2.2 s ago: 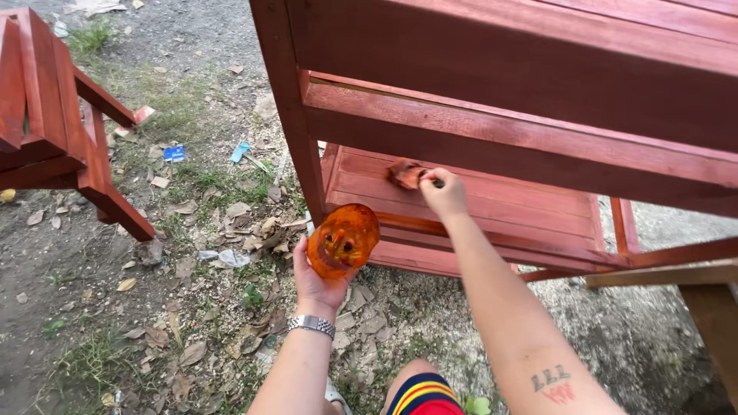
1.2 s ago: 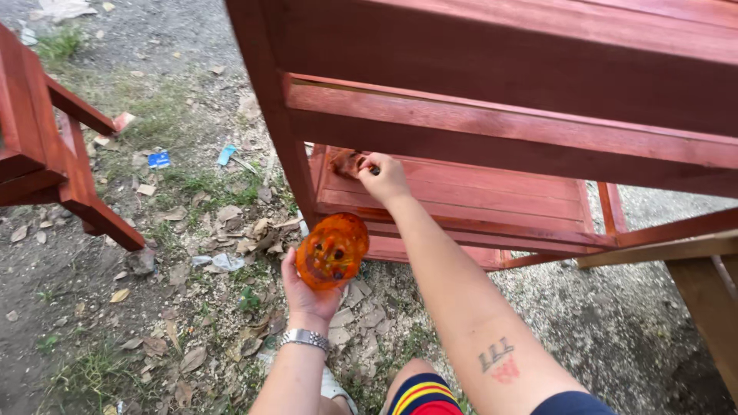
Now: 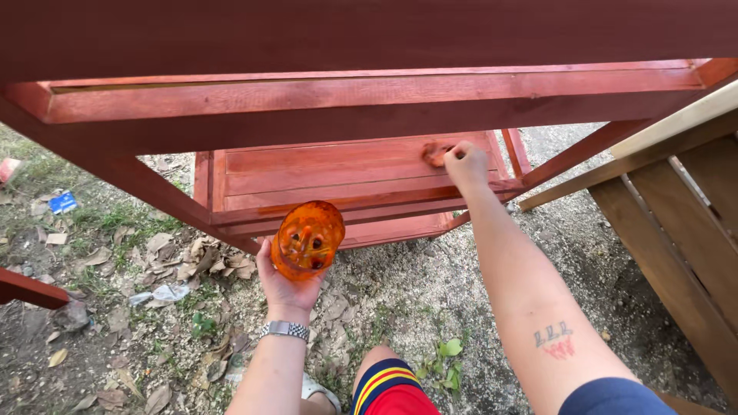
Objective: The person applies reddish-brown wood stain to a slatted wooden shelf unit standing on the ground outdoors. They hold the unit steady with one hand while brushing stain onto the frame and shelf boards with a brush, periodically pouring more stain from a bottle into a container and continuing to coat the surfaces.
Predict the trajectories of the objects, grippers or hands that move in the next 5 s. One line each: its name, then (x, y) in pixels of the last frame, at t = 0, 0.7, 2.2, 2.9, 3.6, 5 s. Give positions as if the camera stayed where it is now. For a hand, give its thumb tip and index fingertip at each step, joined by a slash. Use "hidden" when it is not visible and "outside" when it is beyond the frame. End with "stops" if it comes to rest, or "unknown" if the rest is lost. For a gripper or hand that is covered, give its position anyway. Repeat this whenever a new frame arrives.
orange-stained cut plastic bottle: (307, 241) (296, 263) (296, 231) (320, 233) (316, 228) (385, 197)
paintbrush with yellow and black handle: (443, 154) (368, 176) (377, 282) (389, 281) (391, 281) (461, 202)
left hand: (262, 242)/(287, 226) (240, 252)/(271, 222) (276, 217)/(269, 174) (307, 222)/(297, 176) (296, 215)/(289, 169) (339, 211)/(344, 189)
right hand: (448, 146)/(451, 151) (412, 166)/(390, 177) (431, 292)/(406, 292) (441, 292)/(417, 290) (445, 296)/(420, 294) (519, 205)/(497, 207)

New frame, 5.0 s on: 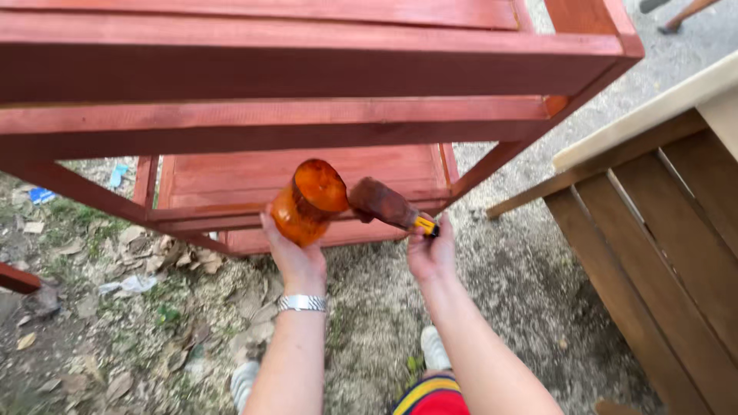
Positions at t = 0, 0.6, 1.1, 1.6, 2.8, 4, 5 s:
orange-stained cut plastic bottle: (309, 203) (306, 202) (271, 215) (277, 224) (275, 218) (243, 228) (199, 230)
paintbrush with yellow and black handle: (394, 210) (428, 150) (290, 163) (413, 154) (314, 167) (419, 161) (353, 161)
left hand: (261, 215)/(273, 195) (267, 216)/(286, 197) (224, 226)/(249, 205) (232, 234)/(256, 214) (231, 228)/(257, 207) (198, 244)/(217, 222) (147, 254)/(174, 224)
right hand: (446, 215)/(426, 216) (430, 140)/(425, 148) (288, 159)/(289, 161) (408, 154)/(412, 155) (315, 162)/(315, 164) (417, 153)/(421, 153) (355, 152)/(360, 152)

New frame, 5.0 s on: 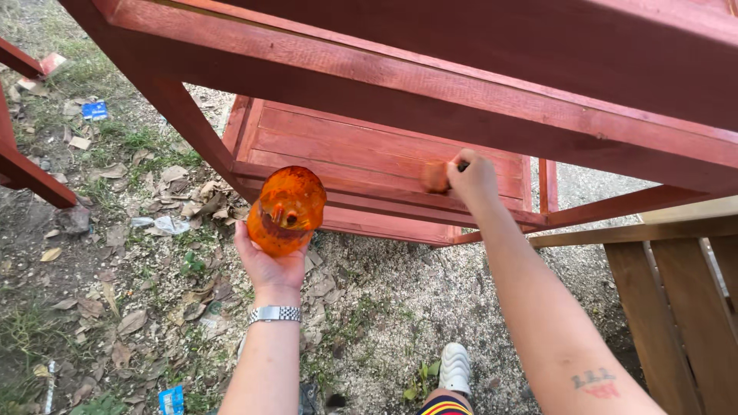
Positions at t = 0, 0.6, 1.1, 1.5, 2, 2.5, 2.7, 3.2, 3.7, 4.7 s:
orange-stained cut plastic bottle: (286, 211) (235, 223) (235, 222) (241, 218) (236, 227) (237, 230) (237, 224) (239, 226) (248, 229) (323, 232)
paintbrush with yellow and black handle: (445, 173) (294, 144) (278, 138) (379, 158) (314, 154) (285, 151) (299, 143) (340, 160) (363, 163) (503, 193)
left hand: (235, 225)/(262, 198) (182, 244)/(211, 211) (183, 241)/(211, 211) (189, 236)/(215, 207) (186, 246)/(213, 216) (185, 247)/(212, 217) (185, 245)/(213, 214) (187, 246)/(215, 216) (198, 248)/(223, 219) (276, 242)/(297, 221)
right hand: (450, 164)/(455, 166) (301, 137)/(306, 136) (289, 134)/(282, 131) (387, 147)/(380, 150) (327, 148)/(318, 151) (298, 147)/(291, 150) (306, 136)/(300, 138) (336, 141)/(336, 143) (372, 154)/(368, 158) (508, 180)/(506, 180)

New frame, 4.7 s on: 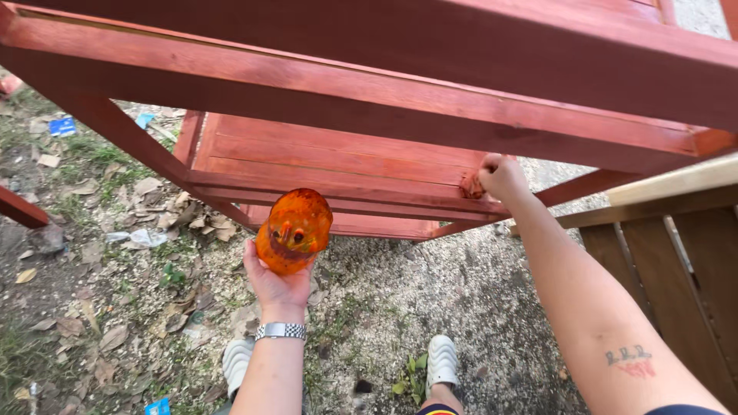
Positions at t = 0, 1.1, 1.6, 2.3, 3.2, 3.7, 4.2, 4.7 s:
orange-stained cut plastic bottle: (294, 232) (337, 268) (309, 271) (341, 267) (357, 256) (326, 248) (335, 256) (329, 268)
paintbrush with yellow and black handle: (477, 181) (436, 234) (396, 278) (388, 271) (395, 260) (393, 261) (450, 252) (401, 227)
left hand: (245, 244)/(268, 222) (293, 261)/(320, 245) (261, 261)/(271, 228) (334, 262)/(314, 226) (348, 248)/(326, 205) (308, 240)/(289, 208) (292, 250)/(301, 234) (289, 266)/(314, 251)
right hand: (481, 167)/(480, 168) (431, 241)/(427, 241) (458, 270)/(423, 271) (433, 266)/(401, 268) (439, 253)/(412, 255) (448, 258)/(417, 261) (458, 261)/(457, 259) (390, 237)/(390, 234)

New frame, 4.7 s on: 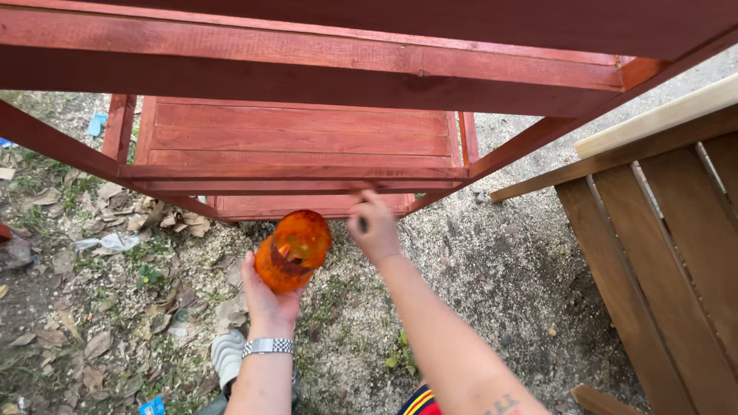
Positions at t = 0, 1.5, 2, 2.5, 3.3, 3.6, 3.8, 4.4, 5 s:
orange-stained cut plastic bottle: (293, 251) (185, 278) (185, 265) (180, 265) (145, 290) (153, 285) (146, 288) (139, 284) (142, 279)
paintbrush with yellow and black handle: (364, 203) (215, 195) (284, 190) (300, 196) (229, 181) (248, 187) (217, 182) (231, 187) (223, 193)
left hand: (248, 253)/(276, 236) (133, 305)/(161, 270) (131, 291)/(160, 255) (127, 294)/(155, 261) (93, 322)/(119, 285) (100, 316)/(128, 280) (94, 322)/(122, 285) (86, 316)/(114, 278) (88, 312)/(116, 274)
right hand: (354, 214)/(354, 211) (212, 214)/(216, 209) (271, 194)/(276, 193) (298, 212)/(299, 209) (247, 182)/(249, 178) (255, 188)/(259, 184) (232, 182)/(236, 179) (239, 187)/(244, 184) (241, 196)/(243, 193)

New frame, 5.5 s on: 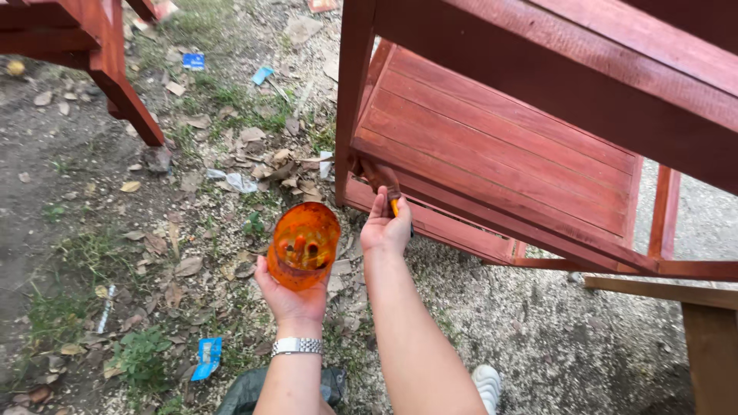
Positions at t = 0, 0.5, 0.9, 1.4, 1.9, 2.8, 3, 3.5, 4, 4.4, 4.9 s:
orange-stained cut plastic bottle: (304, 246) (302, 238) (309, 236) (310, 241) (311, 240) (299, 236) (294, 230) (292, 230) (302, 231) (296, 251) (303, 258)
paintbrush with yellow and black handle: (386, 187) (375, 178) (376, 177) (385, 183) (406, 181) (377, 153) (379, 134) (385, 140) (433, 164) (365, 217) (406, 188)
left hand: (257, 258)/(281, 230) (257, 251)/(283, 225) (263, 245)/(292, 220) (264, 252)/(292, 226) (264, 253)/(292, 226) (253, 255)/(276, 227) (244, 250)/(269, 218) (243, 250)/(269, 217) (252, 252)/(278, 222) (251, 270)/(276, 240) (260, 272)/(285, 245)
right hand: (399, 194)/(393, 188) (397, 186)/(398, 185) (394, 181)/(398, 181) (401, 182)/(401, 180) (423, 200)/(424, 199) (389, 154)/(391, 154) (387, 132)/(387, 134) (400, 134)/(399, 136) (460, 173)/(459, 167) (377, 223)/(373, 220) (424, 193)/(424, 191)

